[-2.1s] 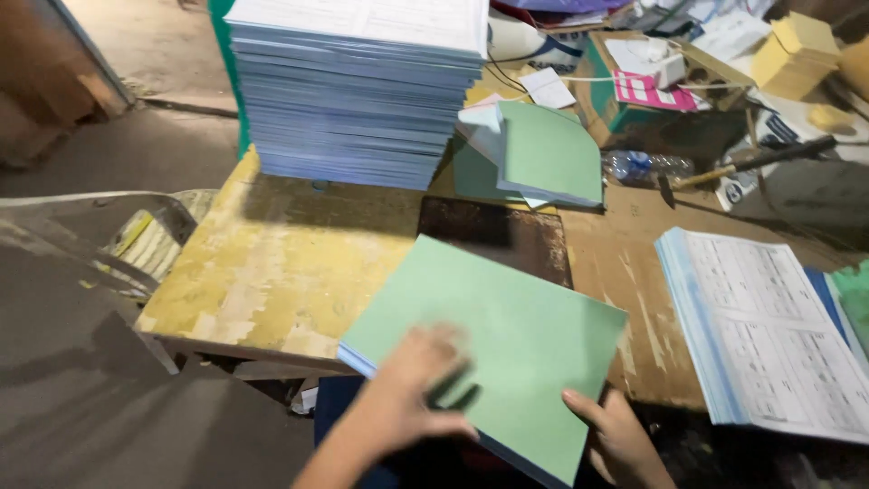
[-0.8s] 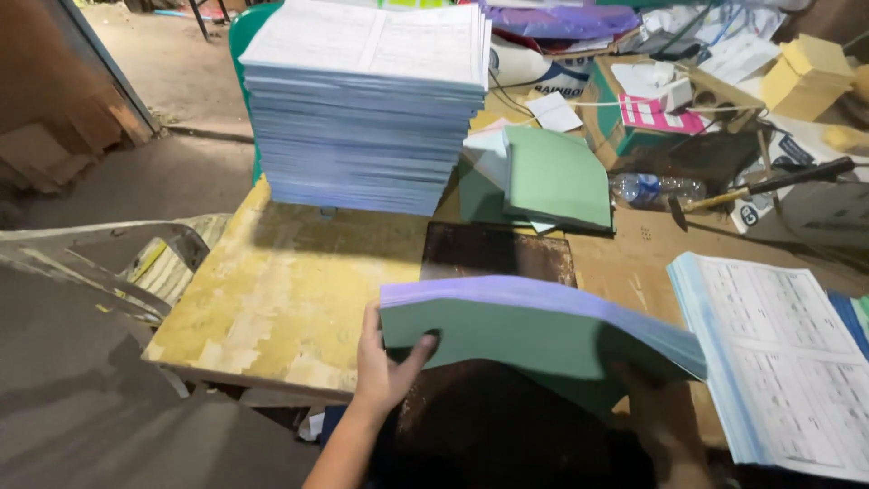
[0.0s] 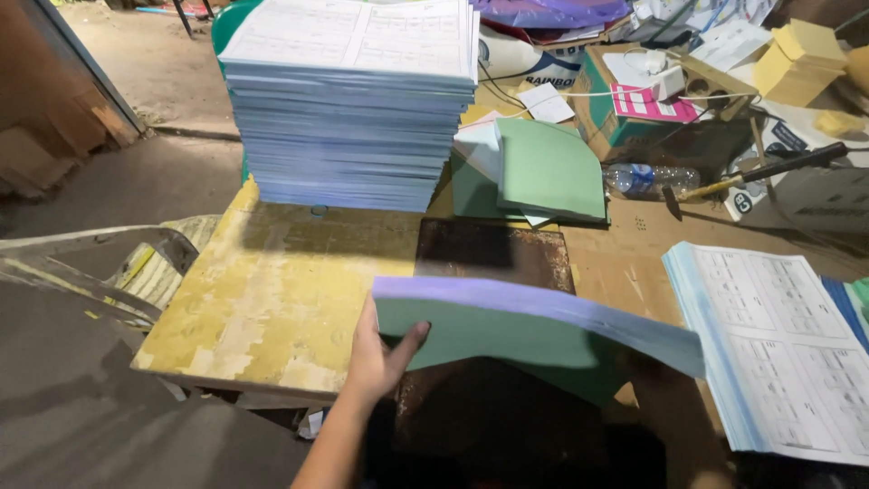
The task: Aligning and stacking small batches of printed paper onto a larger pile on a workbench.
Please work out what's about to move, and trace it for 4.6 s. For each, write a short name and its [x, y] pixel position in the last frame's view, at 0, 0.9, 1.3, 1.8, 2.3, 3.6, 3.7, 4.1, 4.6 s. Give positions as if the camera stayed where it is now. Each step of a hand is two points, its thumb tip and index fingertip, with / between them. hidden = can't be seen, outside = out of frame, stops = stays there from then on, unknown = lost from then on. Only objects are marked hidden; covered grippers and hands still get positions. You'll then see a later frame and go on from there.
batch of blue-edged printed forms: [532, 323] [534, 319] [542, 315] [540, 306] [533, 308] [492, 344] stops
green cover sheet: [530, 338] [529, 340] [538, 334] [534, 326] [529, 328] [493, 341] stops
left hand: [426, 321]/[405, 286] [420, 325]/[404, 293] [420, 328]/[415, 299] [428, 319]/[419, 287] [427, 323]/[419, 301] [431, 333]/[412, 320] stops
right hand: [621, 354]/[622, 352] [622, 351]/[650, 331] [616, 358]/[632, 323] [619, 357]/[638, 328] [611, 359]/[618, 341] [567, 332]/[571, 316] stops

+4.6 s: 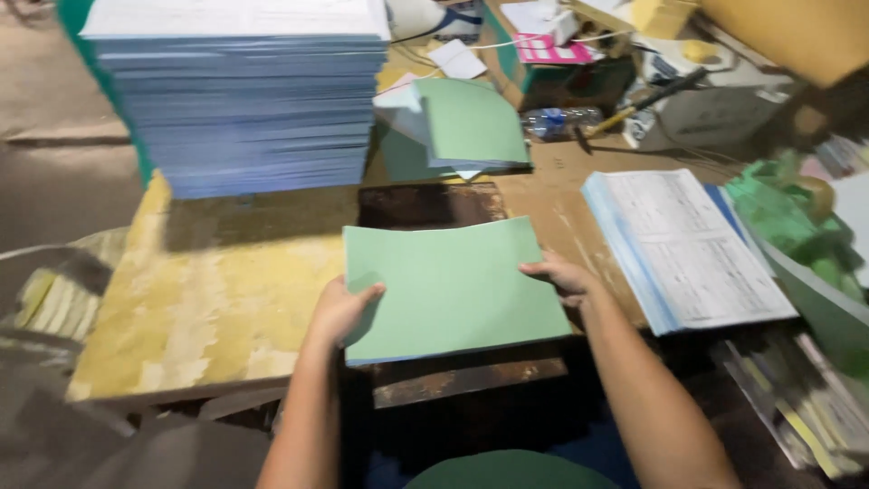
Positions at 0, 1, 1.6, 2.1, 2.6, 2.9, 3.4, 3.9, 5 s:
batch of blue-edged printed forms: [451, 292] [454, 291] [646, 259] [776, 208] [702, 215] [692, 224] [690, 230] [689, 233] [682, 235]
green cover sheet: [451, 289] [451, 289] [631, 267] [780, 215] [714, 228] [708, 235] [705, 246] stops
left hand: [387, 291]/[371, 289] [398, 286]/[378, 279] [558, 172]/[563, 185] [629, 234]/[652, 221] [625, 235]/[629, 237] [624, 237]/[630, 236] [611, 223]/[616, 215] [599, 226]/[617, 215] [602, 230]/[618, 216]
right hand: [508, 267]/[508, 253] [519, 270]/[512, 261] [720, 345]/[709, 336] [836, 287]/[833, 267] [763, 283]/[753, 276] [758, 285]/[749, 282] [748, 298]/[744, 291] [749, 298]/[735, 293] [750, 307]/[755, 309]

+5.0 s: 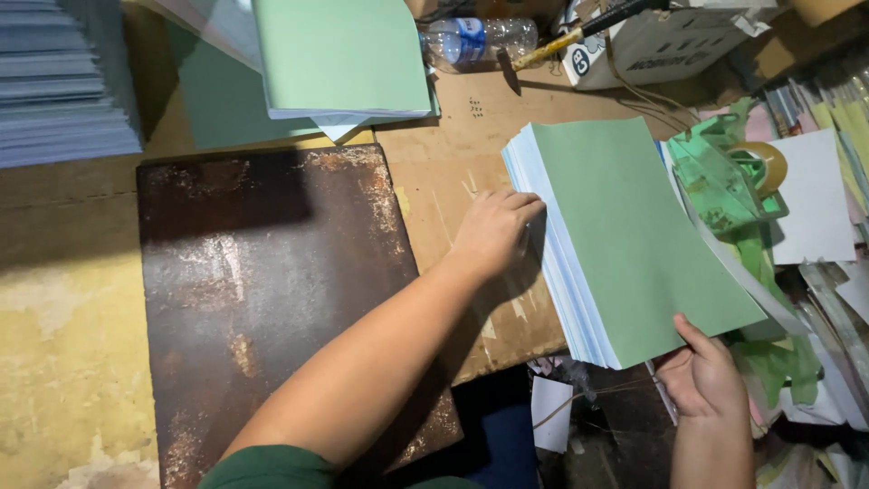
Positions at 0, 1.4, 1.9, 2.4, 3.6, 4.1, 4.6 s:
green cover sheet: [631, 239] [630, 234] [645, 245] [653, 246] [656, 291] [461, 298] [284, 354]
left hand: [522, 226]/[544, 207] [599, 312]/[591, 310] [579, 350]/[615, 338] [579, 353]/[603, 341] [641, 368]/[656, 362] [323, 365]/[355, 343] [279, 482]/outside
right hand: [676, 319]/[680, 321] [630, 343]/[621, 319] [624, 375]/[623, 332] [634, 369]/[625, 334] [627, 408]/[662, 375] [523, 358]/[515, 343] [373, 458]/[381, 340]

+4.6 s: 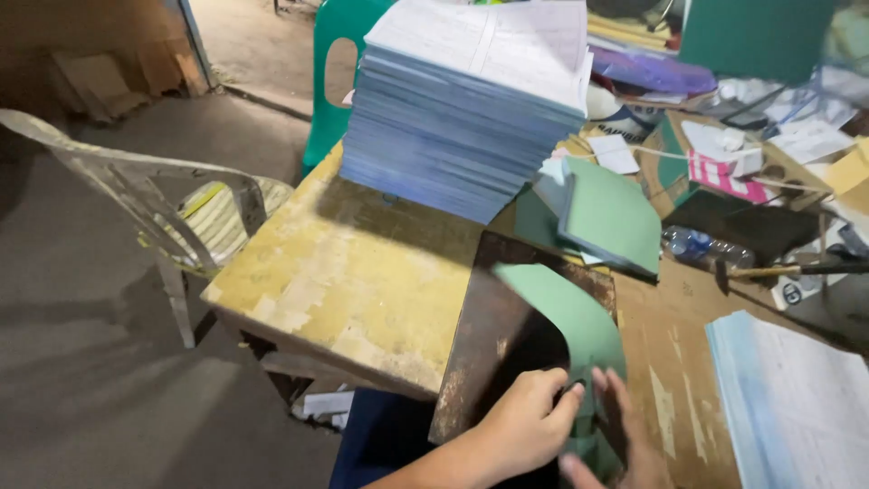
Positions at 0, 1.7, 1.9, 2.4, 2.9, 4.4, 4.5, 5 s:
green cover sheet: [577, 340] [508, 14] [481, 72] [481, 38] [475, 43] [466, 39] [467, 36] [462, 28]
left hand: [580, 385]/[553, 411] [465, 122]/[472, 83] [464, 112]/[470, 94] [452, 117]/[455, 76] [439, 117]/[445, 87] [438, 107]/[448, 71] [440, 104]/[443, 70] [439, 111]/[451, 77]
right hand: [570, 464]/[611, 379] [572, 23]/[576, 53] [509, 110]/[503, 106] [500, 84]/[486, 72] [471, 99]/[483, 74] [470, 90]/[497, 83] [472, 101]/[501, 81] [473, 74]/[510, 68]

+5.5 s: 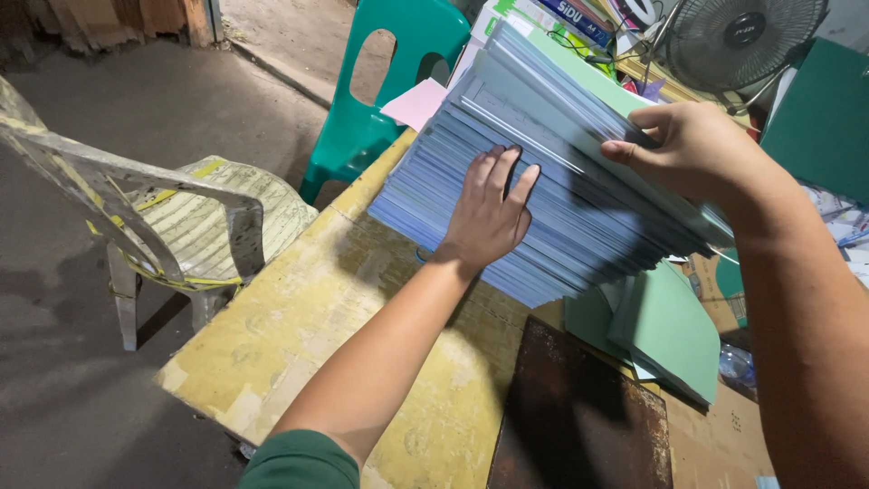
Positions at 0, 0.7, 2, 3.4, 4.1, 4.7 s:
green cover sheet: [604, 84] [601, 90] [595, 94] [609, 95] [612, 95] [596, 100]
left hand: [521, 196]/[537, 169] [528, 182]/[560, 140] [524, 177]/[553, 155] [525, 175]/[561, 127] [527, 172]/[564, 123] [521, 183]/[541, 153]
right hand: [596, 148]/[630, 163] [596, 177]/[634, 155] [596, 158]/[614, 160] [599, 157]/[621, 159] [598, 159]/[625, 158] [578, 176]/[624, 157]

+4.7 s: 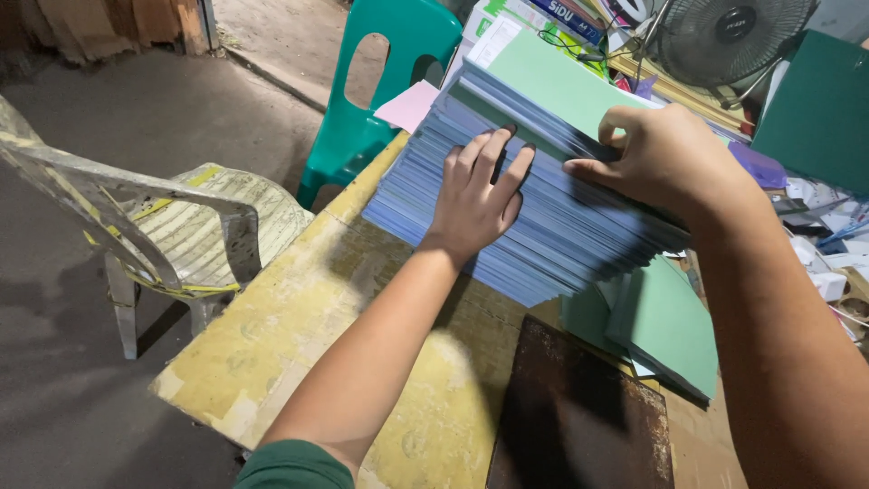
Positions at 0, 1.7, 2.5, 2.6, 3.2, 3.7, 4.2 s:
green cover sheet: [584, 98] outside outside outside outside outside outside
batch of blue-edged printed forms: [573, 120] outside outside outside outside outside outside
left hand: [512, 182]/[530, 152] [566, 202]/[563, 174] outside outside outside/[541, 448] outside/[558, 461] outside
right hand: [568, 173]/[613, 154] outside outside outside outside outside outside

